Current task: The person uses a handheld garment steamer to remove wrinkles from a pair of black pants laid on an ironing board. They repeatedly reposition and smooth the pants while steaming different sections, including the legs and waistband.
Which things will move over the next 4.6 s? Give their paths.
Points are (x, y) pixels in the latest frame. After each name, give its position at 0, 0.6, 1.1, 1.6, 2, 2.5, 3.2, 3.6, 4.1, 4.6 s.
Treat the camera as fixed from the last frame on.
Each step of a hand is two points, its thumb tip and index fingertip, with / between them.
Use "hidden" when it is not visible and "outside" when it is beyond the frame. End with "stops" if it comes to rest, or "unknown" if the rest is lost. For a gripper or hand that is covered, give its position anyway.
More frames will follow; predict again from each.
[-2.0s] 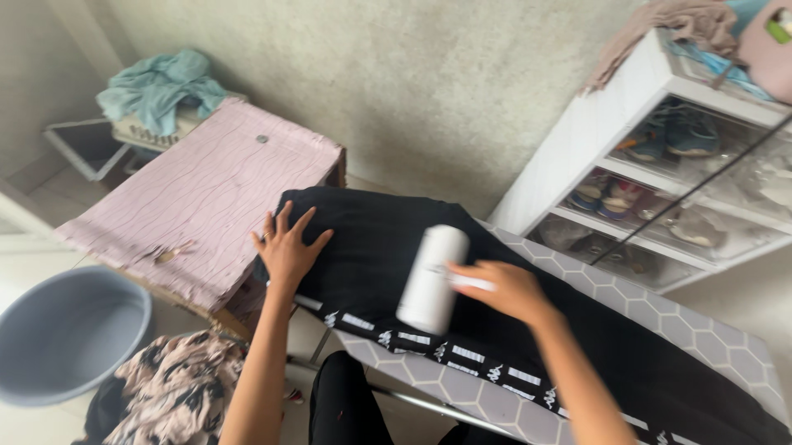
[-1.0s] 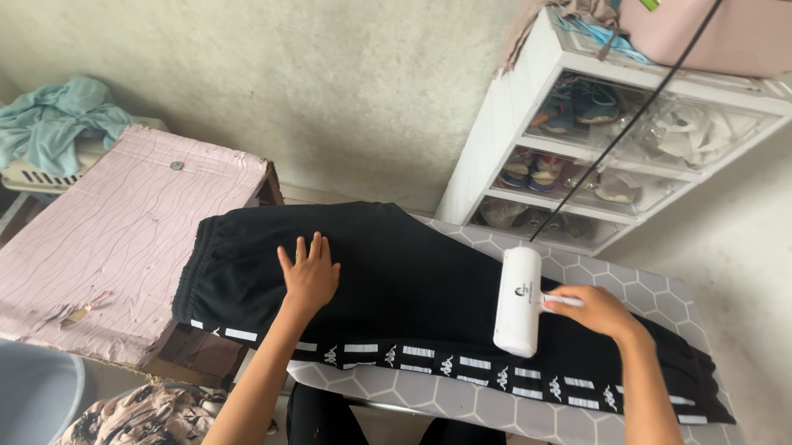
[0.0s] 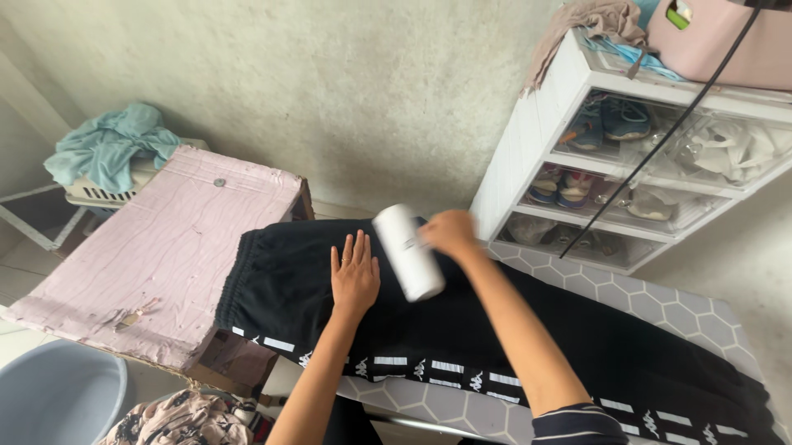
white handheld roller-shaped garment tool: (410, 252) (466, 275) (468, 300) (640, 346) (465, 292) (607, 317) (567, 322) (498, 332) (572, 359) (701, 382)
left hand: (373, 260)/(364, 237) (375, 258)/(364, 234) (438, 265)/(442, 240) (437, 261)/(434, 238) (447, 273)/(450, 257) (454, 279)/(454, 255) (466, 321)/(456, 283) (465, 364)/(460, 322) (526, 349)/(523, 314) (528, 347)/(521, 318)
right hand: (421, 231)/(426, 232) (486, 266)/(496, 276) (495, 283)/(504, 292) (679, 344)/(683, 364) (496, 273)/(505, 290) (641, 322)/(647, 353) (611, 325)/(612, 335) (531, 325)/(537, 341) (612, 364)/(616, 374) (734, 377)/(745, 397)

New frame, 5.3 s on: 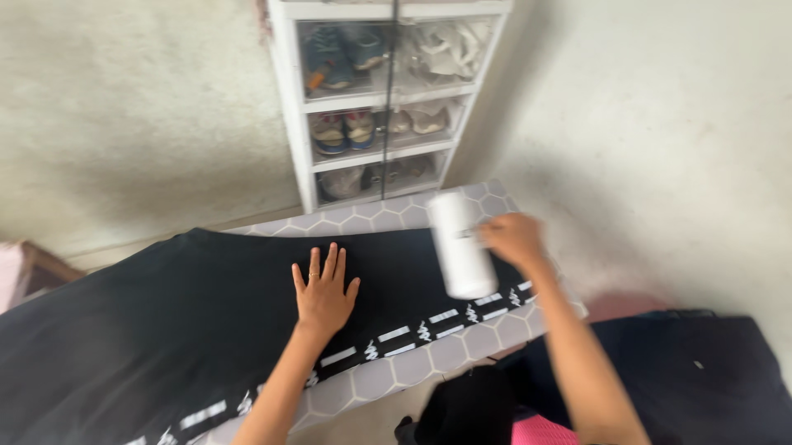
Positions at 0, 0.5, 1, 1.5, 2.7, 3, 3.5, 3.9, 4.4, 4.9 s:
white handheld roller-shaped garment tool: (463, 245) (343, 261) (289, 266) (479, 244) (392, 287) (547, 264) (417, 279) (517, 243) (495, 259) (380, 291)
left hand: (354, 281)/(339, 250) (262, 267)/(252, 241) (263, 270)/(251, 244) (259, 264)/(249, 239) (366, 275)/(359, 245) stops
right hand: (479, 228)/(487, 233) (362, 245)/(376, 250) (312, 242)/(327, 249) (495, 232)/(506, 243) (415, 259)/(424, 261) (572, 250)/(585, 262) (435, 259)/(441, 259) (542, 228)/(549, 235) (510, 247)/(518, 249) (401, 264)/(416, 275)

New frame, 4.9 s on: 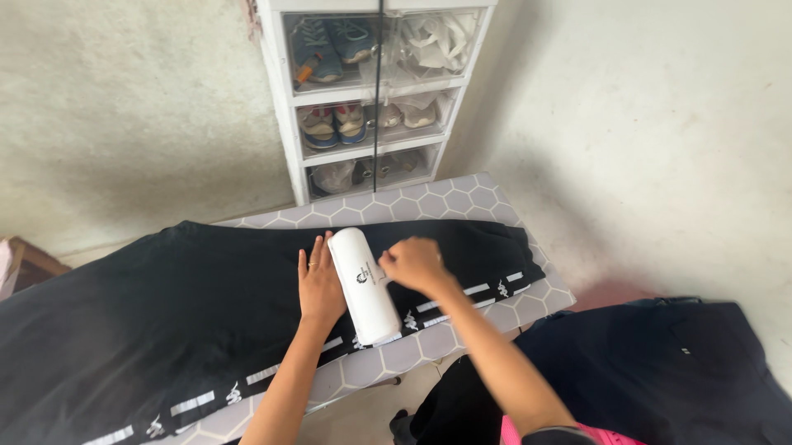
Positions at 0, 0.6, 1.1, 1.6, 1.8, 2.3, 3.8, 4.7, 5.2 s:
white handheld roller-shaped garment tool: (365, 284) (510, 236) (431, 274) (396, 257) (381, 264) (426, 248) (477, 190) stops
black pants with white side logos: (254, 309) (254, 309) (254, 309) (254, 309) (254, 309) (254, 309) (161, 332) (129, 337) (114, 334)
left hand: (343, 269)/(338, 239) (350, 261)/(339, 237) (348, 263)/(339, 238) (347, 268)/(339, 238) (344, 266)/(337, 239) (369, 282)/(362, 252) (216, 346)/(199, 356) (177, 251)/(173, 236) (166, 259)/(166, 236)
right hand: (385, 256)/(400, 266) (535, 221)/(553, 235) (455, 256)/(468, 261) (420, 239)/(435, 248) (407, 242)/(423, 248) (448, 231)/(464, 241) (306, 255)/(314, 228) (226, 189)/(222, 188) (240, 148)/(247, 137)

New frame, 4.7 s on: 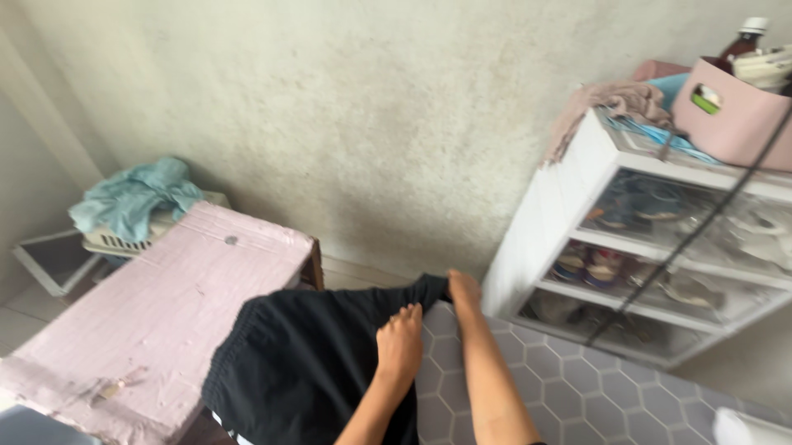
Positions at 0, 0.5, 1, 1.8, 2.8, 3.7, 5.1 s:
white handheld roller-shaped garment tool: (755, 429) (755, 429) (755, 429) (755, 429) (755, 429) (657, 373) (448, 333)
black pants with white side logos: (334, 365) (333, 360) (421, 352) (467, 407) outside (483, 431) (461, 434)
left hand: (410, 322)/(413, 308) (402, 327)/(412, 307) (375, 380)/(412, 356) (377, 434)/(398, 429) outside (434, 291)/(414, 280) (377, 288)/(369, 274)
right hand: (453, 275)/(448, 272) (488, 252)/(497, 244) (710, 416)/(712, 401) outside outside (669, 414)/(677, 389) (477, 342)/(472, 328)

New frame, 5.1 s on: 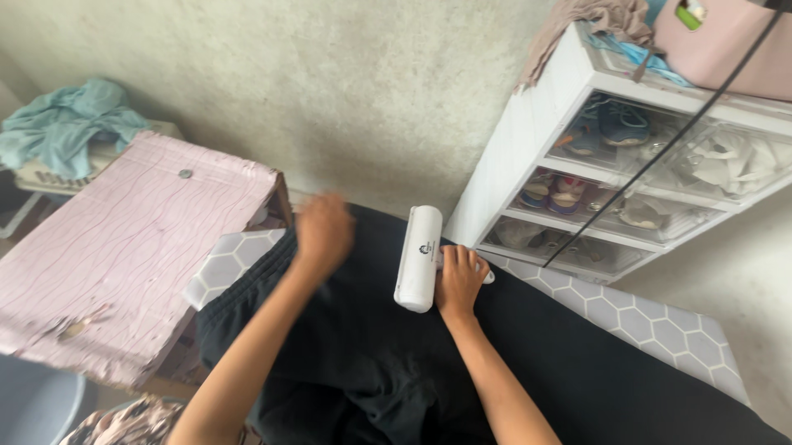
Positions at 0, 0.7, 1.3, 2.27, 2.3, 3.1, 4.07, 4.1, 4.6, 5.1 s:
white handheld roller-shaped garment tool: (420, 258) (367, 300) (409, 251) (424, 257) (407, 264) (450, 327) (421, 312) (435, 314) (497, 313) (583, 329)
left hand: (348, 217)/(338, 203) (356, 350)/(292, 291) (356, 352)/(288, 288) (327, 292)/(317, 267) (326, 283)/(325, 261) (388, 281)/(386, 254) (381, 277)/(381, 251) (381, 276)/(381, 251) (376, 269)/(378, 248) (385, 273)/(373, 247)
right hand: (448, 265)/(444, 253) (379, 269)/(378, 270) (421, 230)/(422, 226) (463, 273)/(459, 259) (445, 279)/(442, 265) (485, 331)/(483, 317) (447, 295)/(446, 290) (456, 297)/(455, 293) (518, 304)/(521, 304) (598, 321)/(598, 317)

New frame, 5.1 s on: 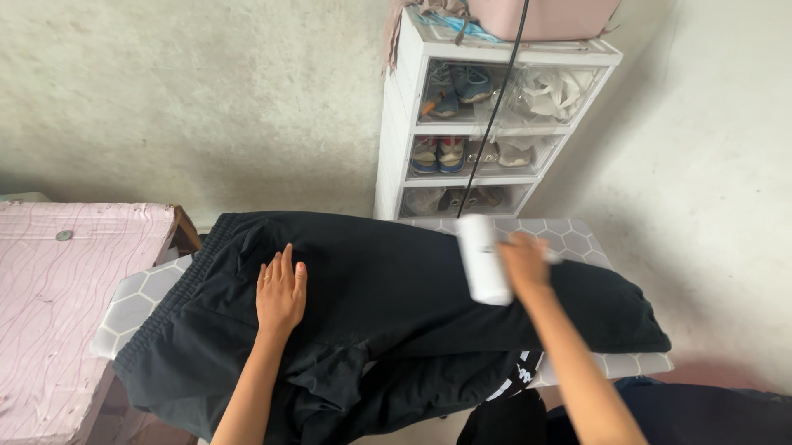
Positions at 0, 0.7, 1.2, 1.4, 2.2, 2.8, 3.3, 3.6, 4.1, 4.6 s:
white handheld roller-shaped garment tool: (485, 260) (465, 272) (462, 279) (417, 286) (439, 264) (485, 261) (419, 295) (568, 298) (477, 315) (510, 294)
black pants with white side logos: (377, 315) (377, 315) (375, 306) (375, 315) (374, 307) (369, 308) (435, 310) stops
left hand: (301, 264)/(286, 245) (336, 266)/(320, 239) (298, 246)/(289, 254) (284, 237)/(278, 244) (289, 240)/(277, 249) (283, 238)/(272, 247) (396, 314)/(382, 281) (392, 316)/(374, 287) (411, 325)/(406, 293) (423, 269)/(425, 252)
right hand: (499, 250)/(500, 248) (491, 269)/(490, 269) (489, 273)/(484, 270) (444, 276)/(438, 271) (456, 249)/(459, 246) (505, 255)/(504, 256) (450, 281)/(451, 277) (594, 295)/(593, 294) (501, 305)/(502, 303) (538, 285)/(539, 284)

